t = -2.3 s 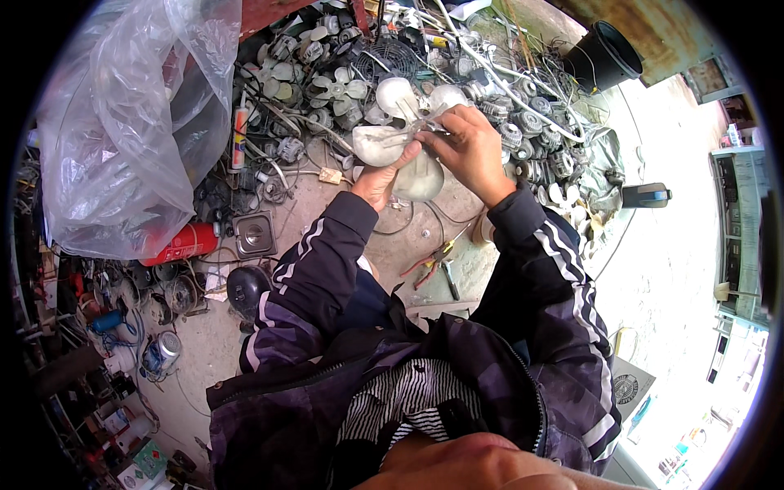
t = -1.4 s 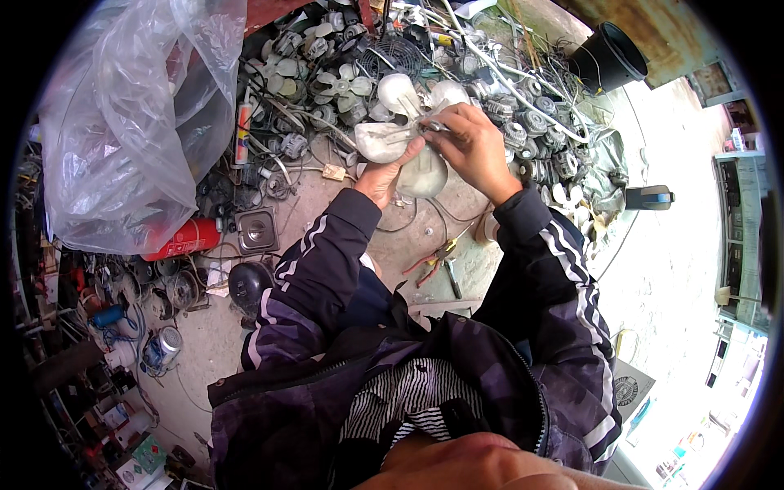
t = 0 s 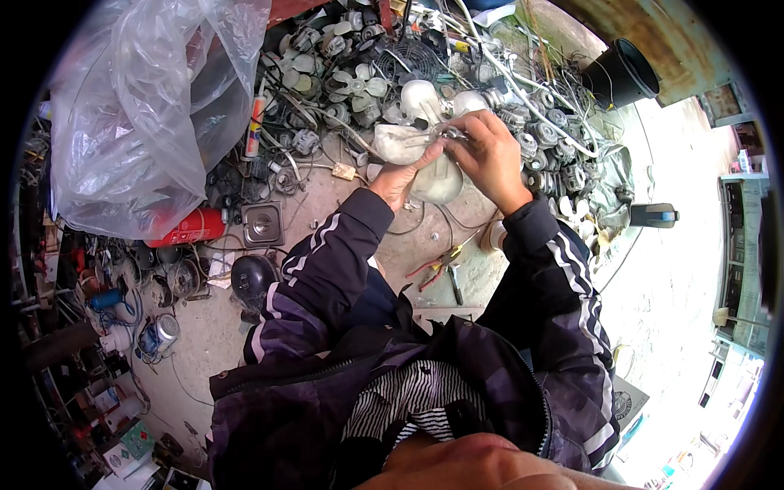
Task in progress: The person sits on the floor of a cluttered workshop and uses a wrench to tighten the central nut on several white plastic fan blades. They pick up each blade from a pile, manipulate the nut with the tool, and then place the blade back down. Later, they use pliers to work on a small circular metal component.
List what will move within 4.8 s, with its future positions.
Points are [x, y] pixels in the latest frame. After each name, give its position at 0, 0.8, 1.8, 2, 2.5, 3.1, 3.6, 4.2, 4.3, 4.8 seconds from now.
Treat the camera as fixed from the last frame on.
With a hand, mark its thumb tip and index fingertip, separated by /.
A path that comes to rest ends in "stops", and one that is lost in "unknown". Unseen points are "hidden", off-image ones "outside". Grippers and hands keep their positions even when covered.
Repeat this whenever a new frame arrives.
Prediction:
translucent white five-blade fan: [435, 130] [434, 132] [435, 133] [436, 132] [438, 135] [436, 129] [443, 110] [611, 173] [603, 207] hidden
small steel wrench: [453, 134] [452, 134] [451, 133] [455, 134] [453, 135] [497, 105] [514, 121] hidden hidden hidden
left hand: [438, 147]/[440, 137] [437, 148]/[440, 138] [437, 148]/[441, 140] [437, 149]/[440, 139] [438, 149]/[441, 138] [423, 138]/[427, 132] [416, 132]/[424, 124] [402, 128]/[417, 128] [401, 130]/[415, 129] [408, 137]/[417, 135]
right hand: [452, 141]/[454, 128] [451, 142]/[456, 128] [448, 144]/[455, 130] [451, 142]/[456, 128] [452, 143]/[448, 126] [498, 114]/[495, 130] [495, 124]/[497, 133] [620, 208]/[617, 214] [603, 237]/[603, 250] [565, 257]/[558, 255]

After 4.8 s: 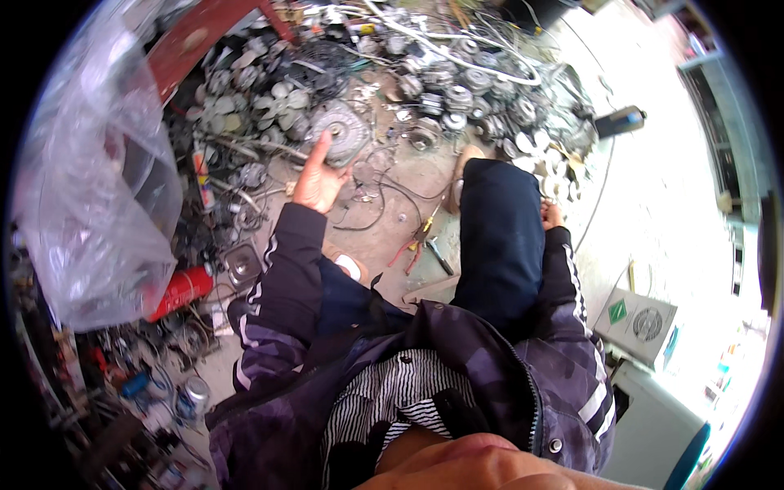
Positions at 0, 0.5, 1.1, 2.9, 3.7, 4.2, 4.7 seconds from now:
round grey fan motor: [337, 132] [352, 129] [368, 145] hidden hidden hidden hidden
small steel wrench: hidden [395, 108] hidden hidden hidden [370, 109] [336, 118]
dirty white fan blade with motor: [373, 154] [373, 154] [373, 154] [373, 154] [373, 154] [366, 120] [345, 117]
thick grey-white cable: [276, 147] [276, 147] [276, 147] [276, 147] [276, 147] [276, 147] [294, 145]
left hand: [323, 136]/[338, 130] [337, 129]/[341, 116] [355, 142]/[355, 138] [231, 155]/[220, 163] [226, 152]/[226, 152] [255, 131]/[259, 129] [309, 133]/[311, 146]
right hand: [547, 195]/[539, 195] [383, 121]/[387, 126] [385, 145]/[393, 158] unknown

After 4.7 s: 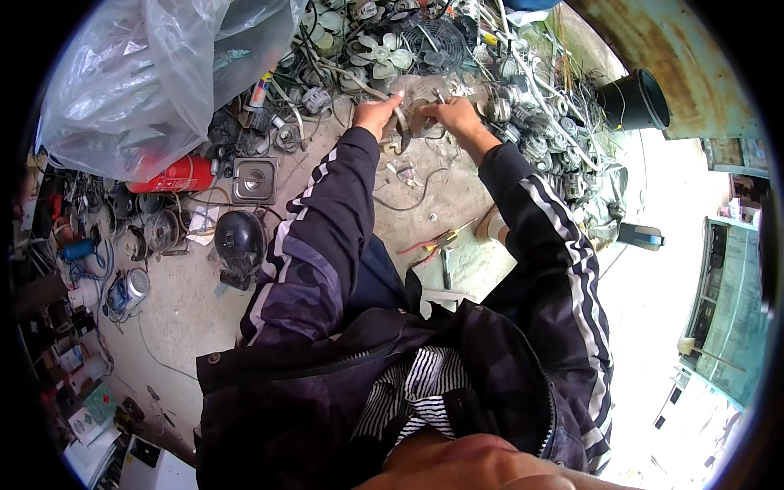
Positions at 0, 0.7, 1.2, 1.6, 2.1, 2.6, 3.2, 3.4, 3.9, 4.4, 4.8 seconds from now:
small steel wrench: [441, 98] [469, 121] [494, 143] [502, 150] [537, 123] [508, 115] [488, 119] [487, 119] [482, 122] [483, 123] [493, 121]
dirty white fan blade with motor: [424, 98] [438, 102] [458, 87] [459, 82] [444, 82] [467, 98] [469, 99] [468, 98] [463, 102] [463, 105] [480, 101]
thick grey-white cable: [382, 97] [292, 121] [330, 108] stops
left hand: [402, 95]/[393, 106] [281, 112]/[258, 106] [417, 92]/[432, 109] [414, 94]/[433, 93] [417, 107]/[426, 93] [437, 114]/[449, 108] [441, 110]/[448, 100] [440, 110]/[447, 100] [440, 114]/[440, 103] [444, 127]/[436, 104] [450, 126]/[459, 105]
right hand: [423, 109]/[428, 115] [449, 118]/[450, 120] [501, 112]/[503, 116] [499, 120]/[504, 127] [542, 116]/[526, 113] [525, 124]/[511, 138] [498, 131]/[485, 140] [499, 132]/[484, 141] [490, 135]/[477, 149] [492, 134]/[482, 147] [502, 133]/[492, 146]

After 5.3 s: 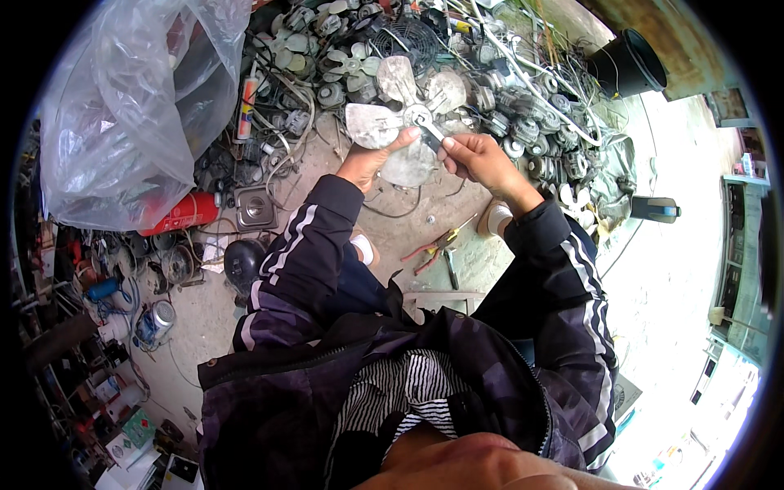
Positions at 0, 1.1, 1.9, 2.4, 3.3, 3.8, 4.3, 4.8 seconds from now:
dirty white fan blade with motor: [415, 118] [411, 117] [419, 134] [409, 116] [420, 136] [410, 116] stops
left hand: [414, 134]/[409, 123] [412, 131]/[406, 121] [417, 147]/[408, 128] [410, 129]/[404, 120] [420, 150]/[410, 134] [413, 129]/[407, 118] stops
right hand: [445, 142]/[441, 161] [439, 147]/[433, 164] [455, 134]/[462, 141] [439, 141]/[433, 158] [452, 137]/[456, 145] [445, 138]/[440, 154] [439, 143]/[437, 161] [440, 146]/[441, 161]

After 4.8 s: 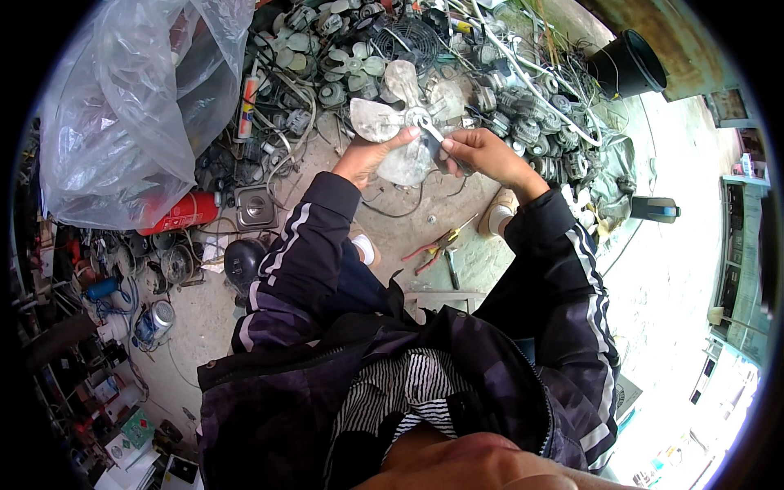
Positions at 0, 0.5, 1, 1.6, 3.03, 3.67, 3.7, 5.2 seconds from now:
small steel wrench: [436, 135] [451, 132] [436, 136] [438, 136] [452, 118] [439, 134] [439, 134] [442, 127]
right hand: [445, 145]/[445, 160] [464, 134]/[465, 145] [443, 140]/[438, 155] [446, 144]/[444, 158] [457, 128]/[452, 140] [445, 138]/[448, 152] [447, 136]/[450, 148] [449, 130]/[445, 148]

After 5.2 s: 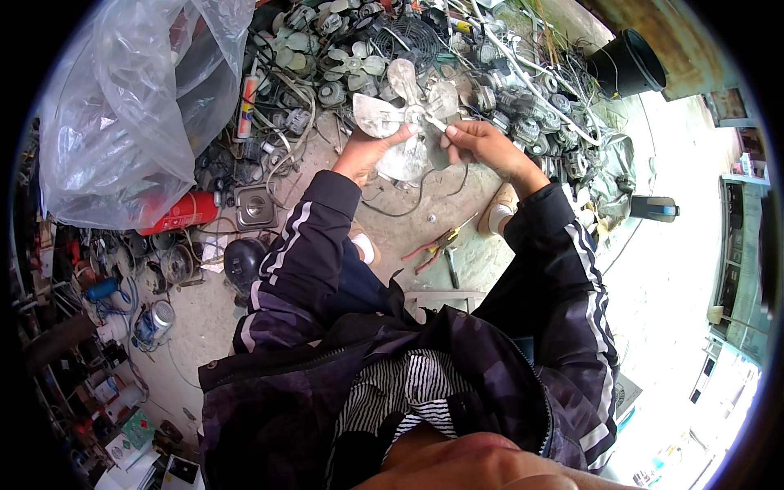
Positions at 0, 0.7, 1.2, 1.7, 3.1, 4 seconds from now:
small steel wrench: [441, 126] [431, 133] [441, 129] [436, 141] [434, 136] [440, 149]

